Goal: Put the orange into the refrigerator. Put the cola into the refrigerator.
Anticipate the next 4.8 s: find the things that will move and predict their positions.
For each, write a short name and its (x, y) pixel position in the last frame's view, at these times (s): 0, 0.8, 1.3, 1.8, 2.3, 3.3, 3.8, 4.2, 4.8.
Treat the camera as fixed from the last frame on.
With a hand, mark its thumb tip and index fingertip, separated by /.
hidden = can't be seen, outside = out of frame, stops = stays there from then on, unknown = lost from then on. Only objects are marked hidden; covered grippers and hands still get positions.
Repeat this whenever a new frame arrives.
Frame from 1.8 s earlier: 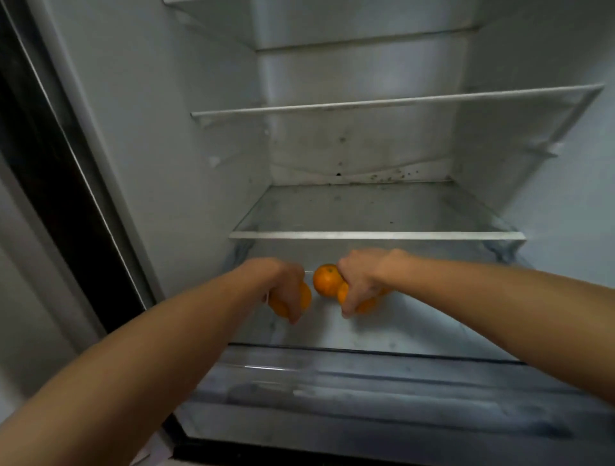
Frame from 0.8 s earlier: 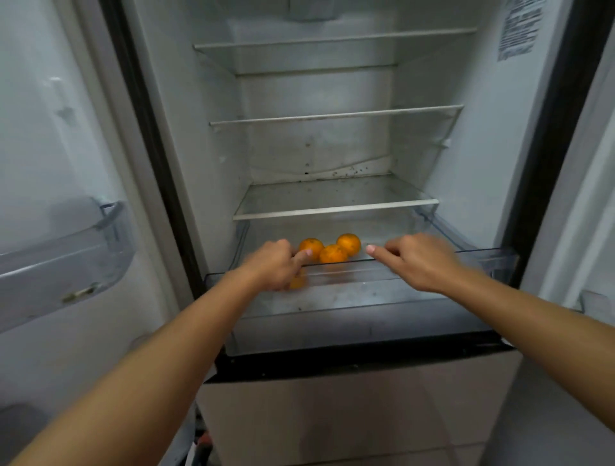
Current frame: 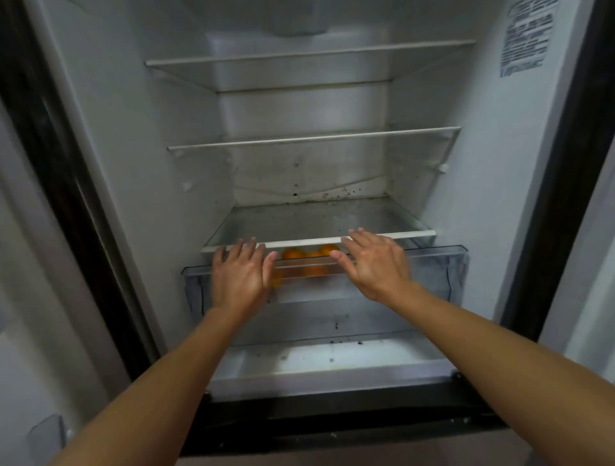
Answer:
clear fridge drawer: (327, 291) (328, 273) (270, 338) stops
left hand: (271, 254)/(261, 257) (271, 275)/(265, 252) (227, 451)/(221, 438) unknown
right hand: (332, 250)/(342, 240) (335, 249)/(341, 233) (308, 393)/(302, 366) outside unknown

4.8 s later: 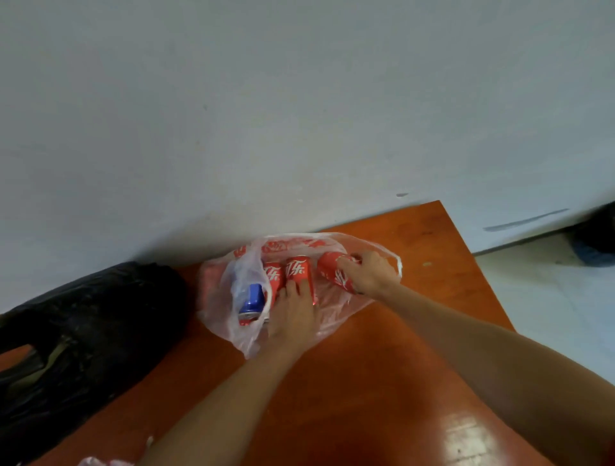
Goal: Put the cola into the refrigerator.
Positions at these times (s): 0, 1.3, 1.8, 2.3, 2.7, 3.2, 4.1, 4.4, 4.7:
red cola can: (337, 270) (545, 461) hidden hidden hidden hidden hidden hidden hidden
red cola can: (300, 277) (433, 401) outside hidden hidden hidden hidden hidden hidden
left hand: (315, 301)/(298, 275) (448, 448)/(464, 396) unknown
right hand: (338, 258)/(347, 256) outside/(563, 448) unknown

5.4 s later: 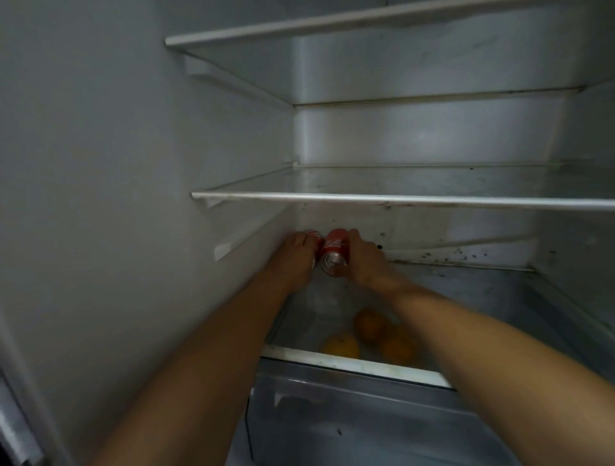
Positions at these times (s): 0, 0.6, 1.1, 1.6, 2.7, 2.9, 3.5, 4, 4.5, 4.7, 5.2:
left hand: (315, 269)/(315, 237) (310, 292)/(311, 270) outside unknown
right hand: (330, 270)/(345, 234) (381, 298)/(385, 274) outside unknown

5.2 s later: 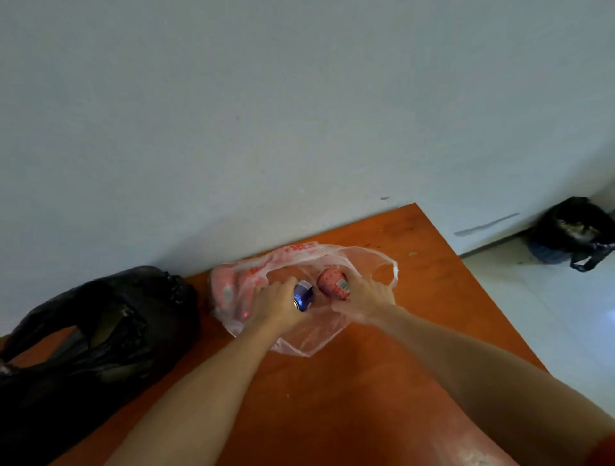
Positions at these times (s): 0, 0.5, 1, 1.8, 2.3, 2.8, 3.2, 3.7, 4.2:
red cola can: (334, 284) (395, 344) outside hidden hidden hidden hidden hidden hidden
blue Pepsi can: (303, 295) (326, 342) outside hidden hidden hidden hidden hidden hidden
left hand: (314, 307)/(298, 287) (334, 350)/(321, 313) outside unknown
right hand: (330, 302)/(341, 265) (381, 363)/(407, 312) outside unknown

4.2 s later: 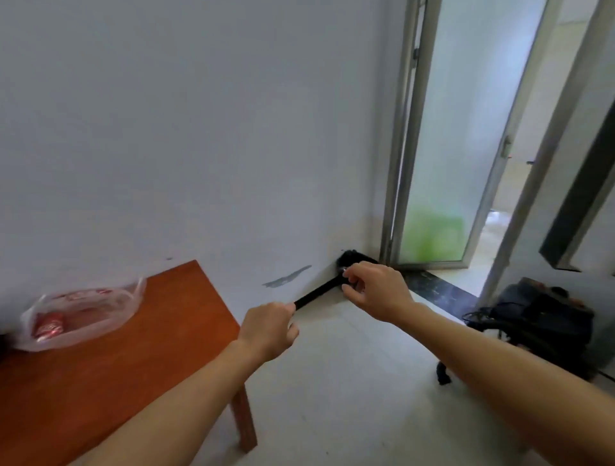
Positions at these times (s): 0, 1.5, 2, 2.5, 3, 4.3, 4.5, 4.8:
red cola can: (48, 326) hidden (16, 308) (3, 292) (32, 279) (69, 309) (66, 301) (68, 294)
clear plastic bag with red print: (82, 315) (70, 315) (77, 328) (78, 328) (92, 324) (77, 345) (81, 341) (80, 340)
left hand: (296, 319)/(288, 318) (15, 315)/(28, 310) (6, 328)/(13, 321) (30, 322)/(19, 320) (19, 326)/(36, 316) (22, 351)/(37, 326) (36, 343)/(40, 334) (58, 316)/(45, 318)
right hand: (343, 285)/(344, 277) (46, 284)/(54, 281) (24, 327)/(45, 324) (13, 314)/(45, 301) (50, 301)/(74, 288) (68, 306)/(79, 308) (61, 307)/(74, 309) (84, 319)/(104, 300)

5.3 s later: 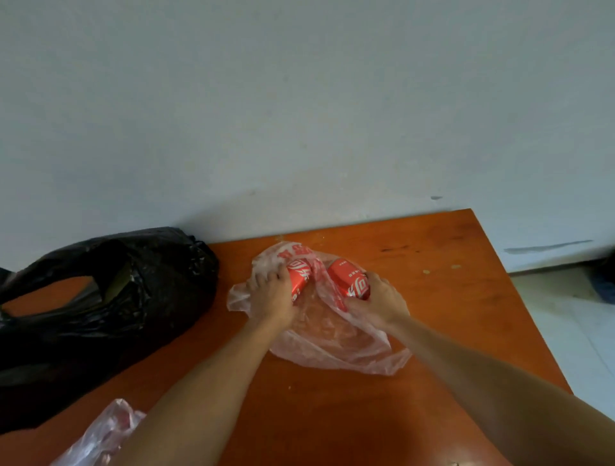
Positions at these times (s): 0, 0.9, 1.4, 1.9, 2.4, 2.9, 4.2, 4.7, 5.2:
red cola can: (350, 280) (537, 452) hidden hidden hidden hidden hidden hidden hidden
red cola can: (297, 278) (393, 397) hidden hidden hidden hidden hidden hidden hidden
left hand: (311, 294)/(280, 259) (366, 400)/(387, 323) unknown
right hand: (343, 301)/(363, 277) outside/(571, 437) unknown

